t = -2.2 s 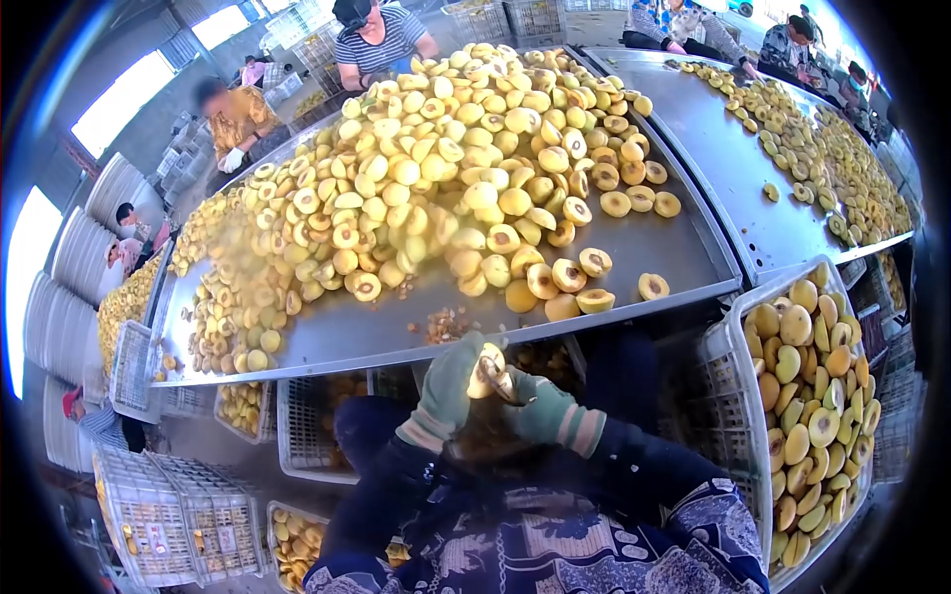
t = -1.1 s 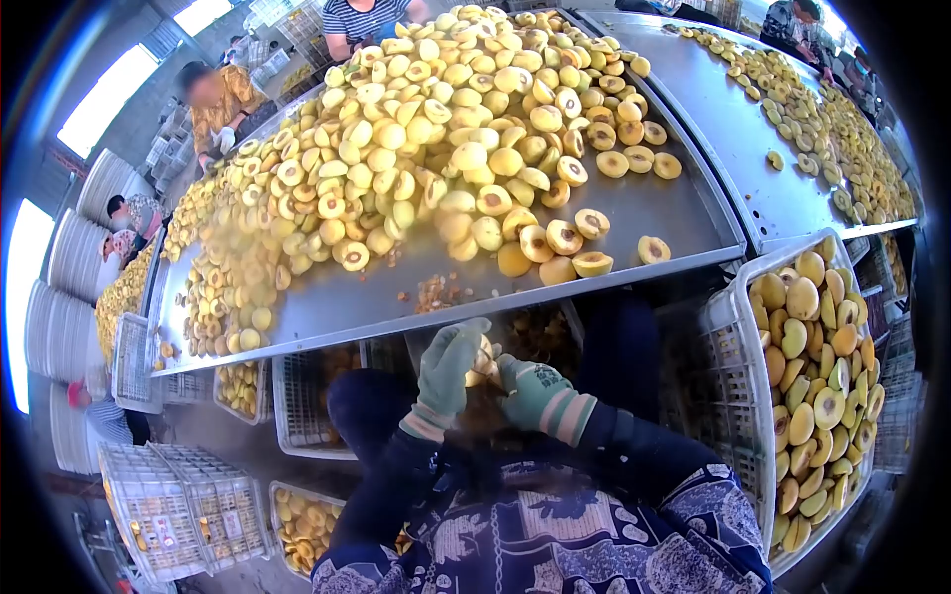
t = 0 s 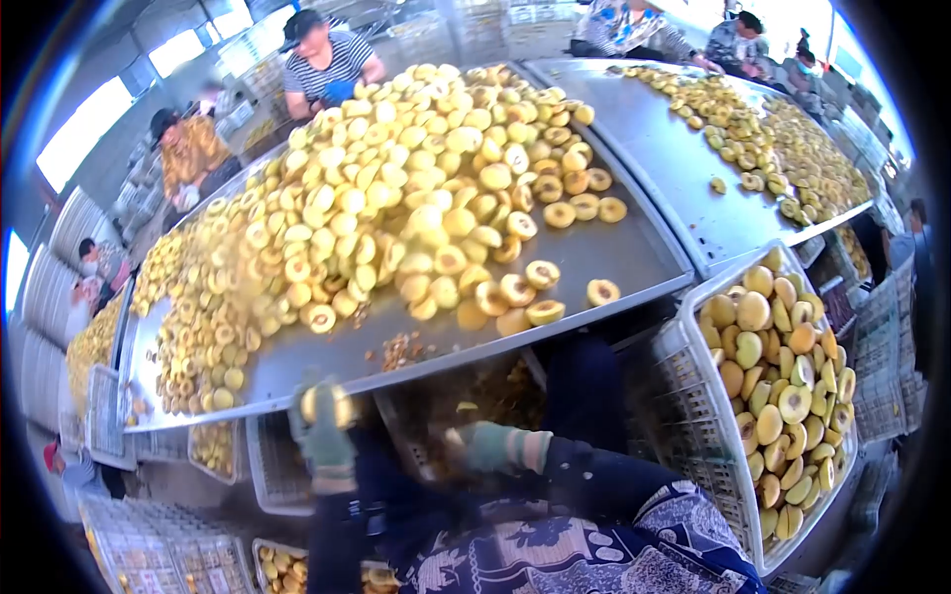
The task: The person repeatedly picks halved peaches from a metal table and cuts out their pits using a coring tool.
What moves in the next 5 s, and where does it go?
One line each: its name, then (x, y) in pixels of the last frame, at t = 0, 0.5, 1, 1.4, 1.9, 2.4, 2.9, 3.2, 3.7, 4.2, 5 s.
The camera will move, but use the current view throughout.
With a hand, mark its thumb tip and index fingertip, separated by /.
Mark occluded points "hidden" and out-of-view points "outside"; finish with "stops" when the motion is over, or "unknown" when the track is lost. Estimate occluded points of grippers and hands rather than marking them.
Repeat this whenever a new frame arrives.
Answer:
metal coring tool: (455, 438) (536, 252) (575, 149) (525, 181) (469, 247) (601, 206) (549, 245) (545, 278) (452, 328) (435, 391) (440, 415)
yellow peach half: hidden hidden hidden hidden hidden (413, 326) (374, 343) (374, 369) (373, 384) (407, 398) (428, 409)
left hand: (322, 390)/(310, 380) (442, 306)/(421, 267) (543, 286)/(549, 250) (502, 300)/(511, 281) (408, 322)/(392, 299) (431, 336)/(404, 303) (395, 349)/(355, 312) (386, 372)/(350, 332) (385, 388)/(350, 350) (391, 403)/(399, 380) (403, 402)/(418, 382)
right hand: (441, 449)/(449, 454) (556, 210)/(562, 218) (565, 150)/(571, 148) (524, 188)/(529, 182) (459, 261)/(462, 257) (590, 215)/(599, 207) (536, 250)/(541, 234) (539, 291)/(542, 286) (428, 351)/(429, 346) (428, 413)/(412, 395) (432, 418)/(417, 400)

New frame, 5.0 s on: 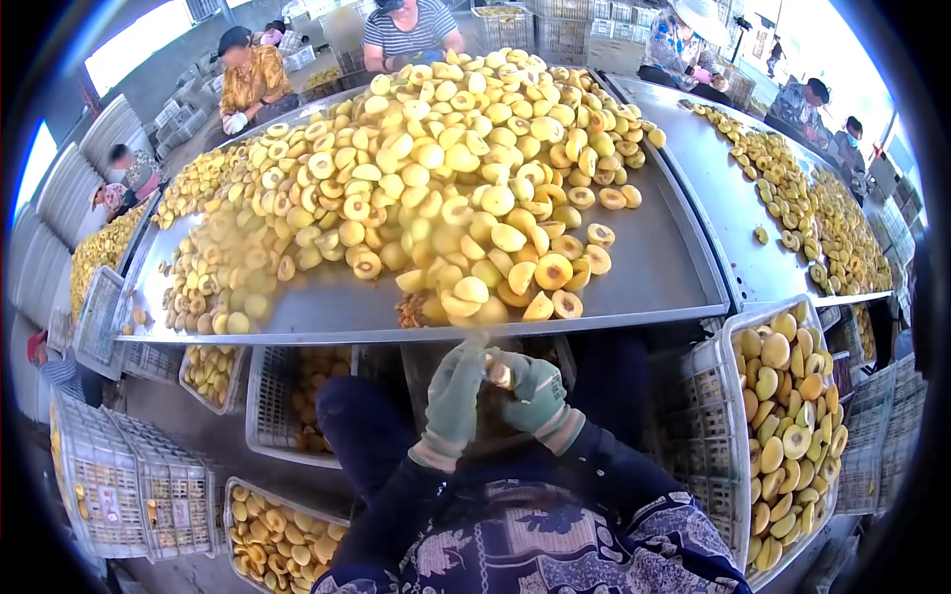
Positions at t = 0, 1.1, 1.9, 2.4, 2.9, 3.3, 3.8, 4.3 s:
metal coring tool: (502, 376) (471, 386) (477, 395) (475, 400) (482, 384) (488, 359) (478, 360) (489, 341)
yellow peach half: (490, 368) (450, 370) (463, 380) (465, 383) (375, 355) hidden hidden hidden
yellow peach half: (412, 281) (412, 281) (412, 281) (412, 281) (412, 281) (412, 281) (412, 273) (451, 336)
left hand: (469, 355)/(483, 339) (418, 343)/(444, 334) (440, 346)/(462, 347) (446, 349)/(466, 350) (361, 332)/(361, 324) (401, 278)/(385, 274) (424, 281)/(405, 269) (451, 316)/(454, 290)
right hand: (493, 377)/(484, 356) (455, 399)/(458, 379) (463, 428)/(464, 408) (462, 421)/(467, 427) (472, 392)/(454, 406) (472, 368)/(460, 376) (464, 363)/(457, 378) (464, 353)/(460, 343)

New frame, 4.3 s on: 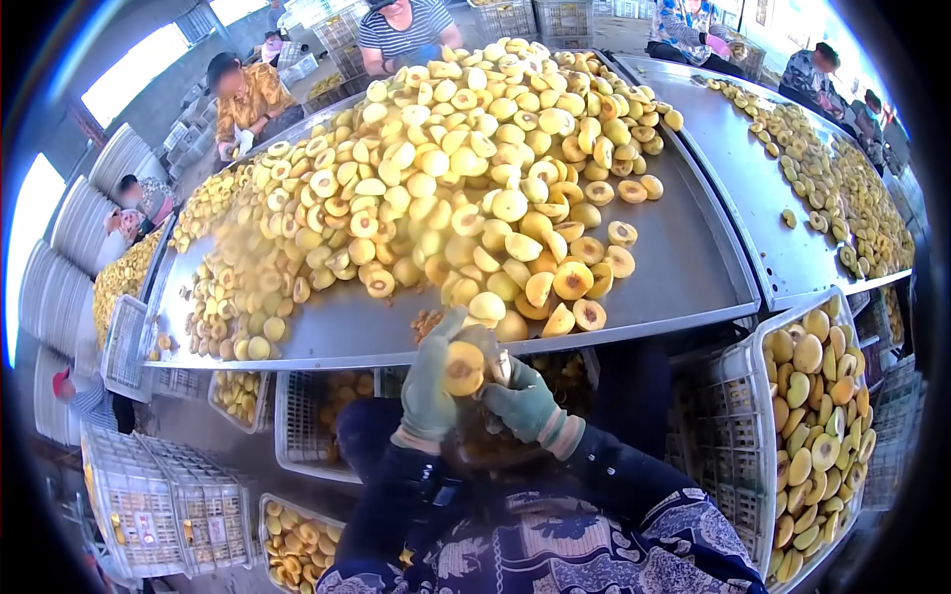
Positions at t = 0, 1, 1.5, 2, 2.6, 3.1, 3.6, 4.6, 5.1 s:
metal coring tool: (504, 368) (510, 398) (504, 406) (503, 418) (499, 429) (523, 387) (526, 378) (498, 420) (508, 414)
yellow peach half: (462, 368) (474, 380) (484, 395) (487, 404) (492, 403) hidden hidden hidden hidden
yellow peach half: (486, 307) (486, 307) (486, 307) (486, 307) (486, 307) (486, 307) (473, 310) (484, 392) (494, 379)
left hand: (459, 351)/(463, 319) (449, 362)/(458, 337) (451, 370)/(469, 348) (463, 370)/(478, 364) (475, 370)/(484, 357) (380, 334)/(367, 321) (465, 292)/(474, 284) (457, 365)/(479, 353) (482, 360)/(484, 340)
right hand: (478, 383)/(474, 371) (490, 414)/(494, 406) (481, 423)/(488, 404) (495, 451)/(492, 415) (495, 445)/(487, 468) (505, 402)/(505, 412) (507, 391)/(508, 388) (487, 445)/(483, 441) (511, 431)/(504, 454)

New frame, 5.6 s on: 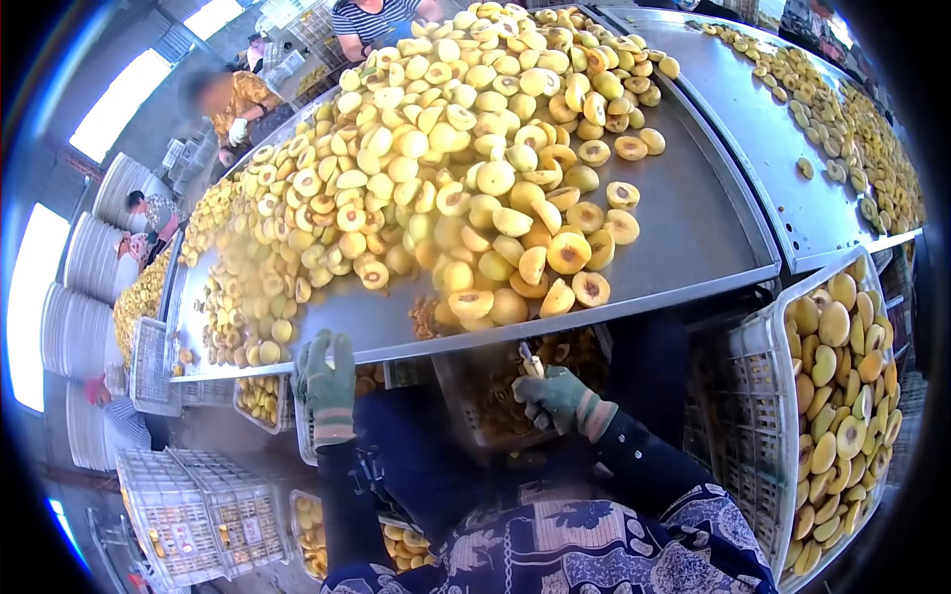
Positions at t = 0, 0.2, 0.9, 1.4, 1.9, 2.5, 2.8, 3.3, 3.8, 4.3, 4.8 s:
metal coring tool: (532, 368) (522, 376) (493, 378) (497, 406) (499, 412) (492, 420) (489, 430) (492, 435) (483, 441) (479, 424) (509, 387)
yellow peach half: (471, 303) (471, 303) (465, 368) (477, 386) (483, 390) (479, 400) (479, 405) (490, 405) (481, 407) (422, 391) hidden
left hand: (351, 340)/(350, 334) (471, 316)/(445, 294) (435, 356)/(458, 326) (436, 367)/(470, 346) (457, 365)/(484, 353) (442, 377)/(472, 359) (448, 379)/(478, 370) (463, 374)/(494, 376) (450, 381)/(485, 368) (401, 388)/(382, 363) (441, 305)/(420, 298)
right hand: (513, 388)/(518, 395) (506, 395)/(511, 400) (472, 394)/(474, 385) (483, 428)/(483, 401) (485, 438)/(486, 433) (475, 445)/(486, 447) (477, 455)/(489, 458) (479, 457)/(486, 469) (474, 455)/(471, 477) (485, 436)/(465, 463) (494, 407)/(493, 417)

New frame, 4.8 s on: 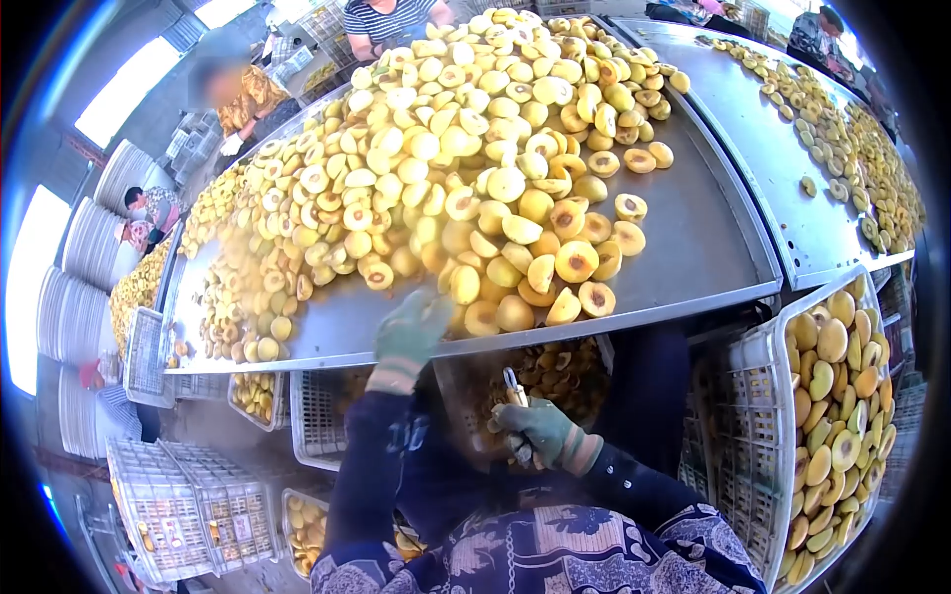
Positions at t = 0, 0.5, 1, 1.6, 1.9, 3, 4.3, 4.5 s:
metal coring tool: (516, 394) (541, 336) (508, 406) (515, 428) (506, 430) (503, 405) (521, 358) (518, 372)
yellow peach half: hidden (503, 347) (487, 394) (494, 413) (487, 421) (368, 386) hidden hidden
yellow peach half: (465, 284) (465, 284) (465, 284) (465, 284) (465, 284) (465, 284) (500, 373) (500, 395)
left hand: (449, 310)/(428, 302) (490, 359)/(494, 333) (449, 371)/(478, 342) (477, 375)/(513, 373) (475, 387)/(495, 377) (365, 369)/(342, 357) (478, 353)/(500, 334) (486, 367)/(503, 346)
right hand: (500, 413)/(498, 423) (526, 345)/(513, 364) (489, 425)/(494, 420) (501, 456)/(496, 438) (494, 455)/(488, 441) (507, 414)/(488, 436) (506, 373)/(502, 358) (507, 385)/(507, 368)

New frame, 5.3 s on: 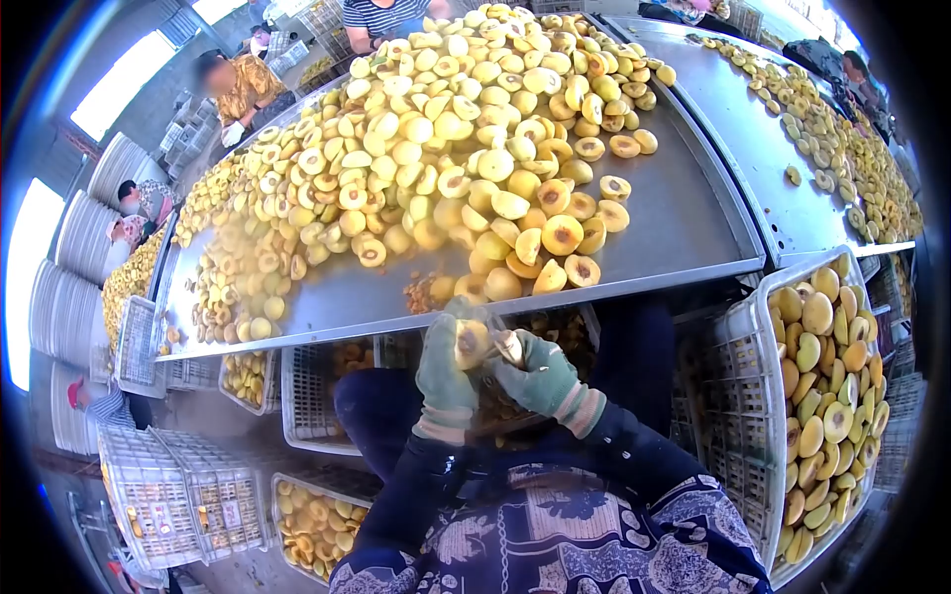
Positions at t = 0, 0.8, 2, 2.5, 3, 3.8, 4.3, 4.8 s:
metal coring tool: (508, 349) (506, 379) (481, 387) (517, 337) (514, 354) (505, 334) (498, 377) (489, 384)
yellow peach half: (471, 343) (486, 367) (477, 365) hidden hidden hidden hidden hidden
yellow peach half: (441, 288) (441, 288) (441, 288) (441, 288) (444, 283) (475, 348) (477, 357) (478, 362)
left hand: (442, 322)/(461, 307) (468, 330)/(491, 326) (450, 337)/(460, 319) (360, 316)/(347, 305) (451, 295)/(451, 271) (461, 335)/(468, 314) (445, 330)/(474, 317) (451, 333)/(476, 320)
right hand: (489, 369)/(492, 357) (492, 400)/(492, 386) (484, 403)/(468, 425) (497, 353)/(492, 363) (497, 367)/(497, 379) (481, 342)/(475, 333) (484, 394)/(491, 374) (479, 408)/(474, 419)

